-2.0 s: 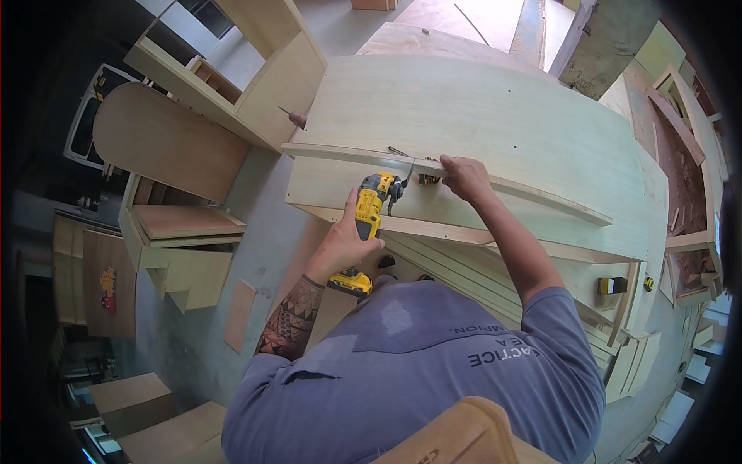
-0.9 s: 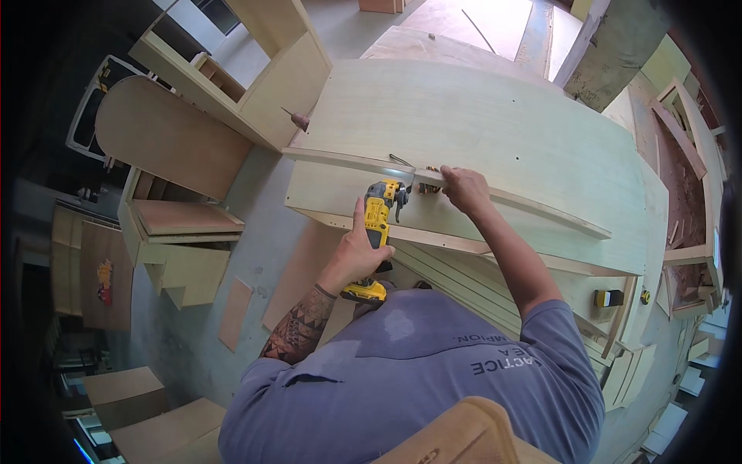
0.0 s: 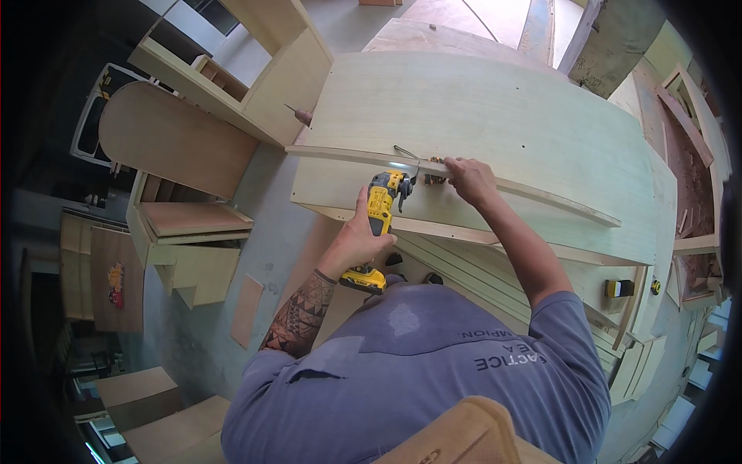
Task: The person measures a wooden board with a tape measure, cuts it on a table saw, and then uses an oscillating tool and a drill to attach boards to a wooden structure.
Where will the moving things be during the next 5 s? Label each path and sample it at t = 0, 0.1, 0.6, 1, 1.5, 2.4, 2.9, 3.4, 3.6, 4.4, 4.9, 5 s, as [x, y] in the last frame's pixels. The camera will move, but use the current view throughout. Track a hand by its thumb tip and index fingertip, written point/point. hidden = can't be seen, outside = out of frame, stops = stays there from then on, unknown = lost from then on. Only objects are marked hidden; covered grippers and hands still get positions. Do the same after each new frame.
yellow and black oscillating tool: [378, 220] [378, 221] [378, 219] [378, 218] [377, 219] [378, 220] [378, 220] [373, 211] [357, 176] [396, 101] stops
long plywood strip: [522, 190] [522, 191] [522, 197] [523, 192] [525, 185] [526, 184] [527, 186] [534, 208] [529, 200] [561, 417] [526, 358] [526, 342]
short plywood offcut: [351, 157] [351, 157] [353, 154] [350, 161] [351, 159] [349, 157] [371, 139] stops
left hand: [390, 238]/[361, 187] [390, 238]/[360, 188] [391, 238]/[361, 189] [393, 239]/[360, 189] [393, 240]/[362, 191] [393, 239]/[362, 192] [392, 239]/[361, 191] [394, 230]/[354, 182] [378, 191]/[341, 152] [406, 93]/[387, 88] [447, 209]/[448, 186] [448, 252]/[439, 224]
right hand: [451, 179]/[452, 169] [451, 179]/[452, 170] [451, 182]/[452, 172] [453, 182]/[453, 173] [456, 178]/[456, 168] [457, 179]/[451, 165] [456, 182]/[451, 168] [463, 200]/[464, 187] [458, 193]/[460, 180] outside [561, 423]/[562, 414] [570, 404]/[570, 393]

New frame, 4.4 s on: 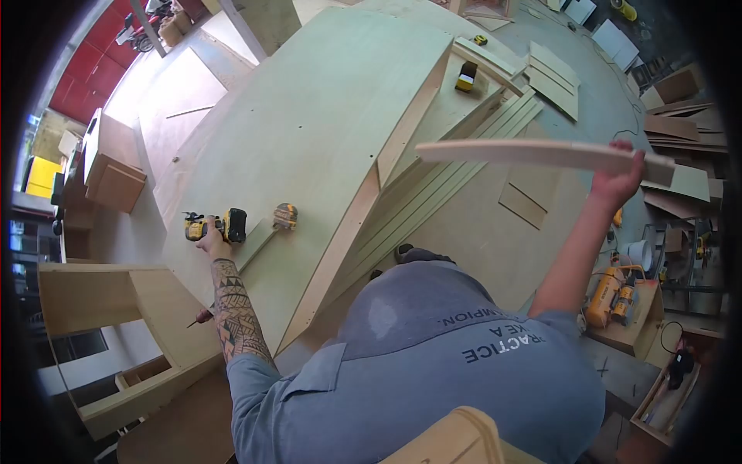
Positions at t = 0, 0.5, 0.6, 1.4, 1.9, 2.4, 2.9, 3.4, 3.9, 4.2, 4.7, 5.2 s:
long plywood strip: [551, 154] [489, 183] [473, 180] [394, 245] [321, 263] [323, 264] [310, 278] [308, 295] hidden hidden hidden hidden
small open cardboard screw box: hidden hidden hidden hidden hidden hidden hidden [208, 289] [208, 289] [213, 288] [187, 292] [174, 258]
left hand: [211, 214]/[202, 228] [315, 220]/[296, 211] [356, 232]/[329, 231] [321, 331]/[321, 329] [273, 354]/[279, 333] [268, 356]/[279, 333] [268, 355]/[272, 329] [275, 356]/[289, 335] [225, 302]/[226, 300] [230, 281]/[232, 281] [187, 284]/[188, 283] [189, 283]/[187, 278]
right hand: [639, 153]/[632, 146] [565, 157]/[556, 156] [548, 146]/[539, 144] [438, 173]/[424, 186] [371, 179]/[348, 193] [365, 181]/[340, 189] [357, 171]/[332, 179] [334, 191]/[318, 202] [339, 192]/[334, 196] [346, 190]/[344, 192] [347, 191]/[343, 193] [340, 191]/[330, 196]

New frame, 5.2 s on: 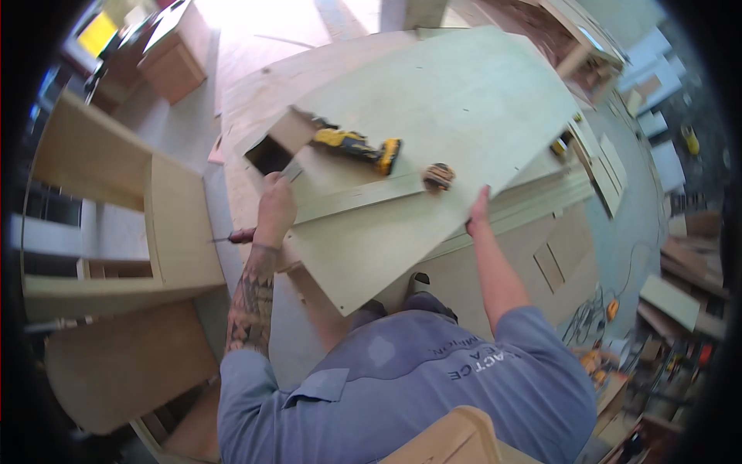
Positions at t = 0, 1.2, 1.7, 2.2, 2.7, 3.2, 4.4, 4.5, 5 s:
long plywood strip: hidden [449, 246] [434, 247] [442, 238] [446, 234] stops
short plywood offcut: [357, 197] [471, 214] [454, 227] [461, 218] [458, 219] [461, 219] hidden hidden hidden
left hand: [287, 190]/[285, 183] [467, 248]/[468, 232] [384, 288]/[388, 280] [380, 279]/[379, 267] [385, 282]/[389, 271] [375, 293]/[378, 279] [377, 282]/[380, 273] stops
right hand: [487, 185]/[464, 183] [504, 200]/[472, 191] [499, 199]/[470, 190] [508, 187]/[477, 175] [509, 185]/[477, 172] [512, 186]/[481, 173] [510, 185]/[480, 173] [509, 184]/[480, 175] [495, 179]/[477, 178]

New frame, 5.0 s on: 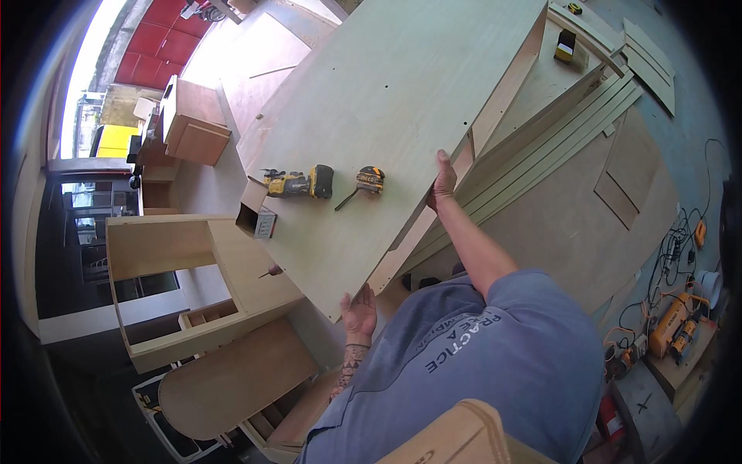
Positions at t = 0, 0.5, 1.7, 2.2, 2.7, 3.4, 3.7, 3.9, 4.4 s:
long plywood strip: [403, 230] [401, 236] [396, 245] [420, 242] [427, 240] [420, 240] [427, 241] [435, 239] [452, 249]
short plywood offcut: hidden hidden [423, 213] [454, 210] [467, 221] [456, 211] [466, 214] [478, 213] [517, 223]
left hand: [345, 293]/[357, 283] [344, 293]/[356, 282] [344, 294]/[353, 283] [352, 308]/[376, 296] [361, 302]/[376, 303] [357, 299]/[368, 295] [359, 297]/[375, 296] [364, 294]/[381, 293] [376, 289]/[389, 284]
right hand: [439, 151]/[431, 153] [439, 150]/[427, 149] [445, 148]/[428, 148] [478, 165]/[454, 172] [491, 173]/[463, 173] [473, 163]/[463, 170] [473, 166]/[477, 179] [486, 167]/[493, 181] [532, 175]/[530, 187]

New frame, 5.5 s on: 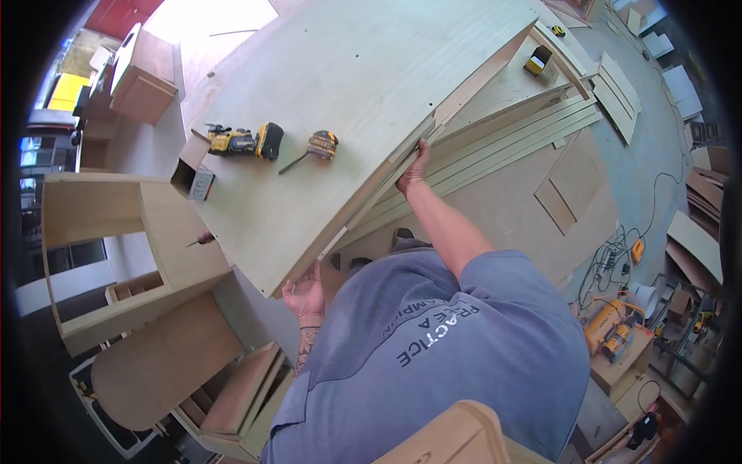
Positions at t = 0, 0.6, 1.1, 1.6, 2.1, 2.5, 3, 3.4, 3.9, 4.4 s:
long plywood strip: [355, 206] [351, 205] [352, 201] [339, 220] [349, 208] stops
short plywood offcut: [390, 180] [379, 183] [380, 177] [377, 177] [378, 177] [377, 179] [370, 182] stops
left hand: [289, 281]/[295, 262] [296, 272]/[296, 256] [296, 271]/[294, 254] stops
right hand: [423, 137]/[401, 134] [414, 132]/[392, 130] [422, 130]/[394, 130] [421, 128]/[398, 122] [424, 125]/[396, 117] [424, 126]/[396, 117] [413, 121]/[393, 126] stops

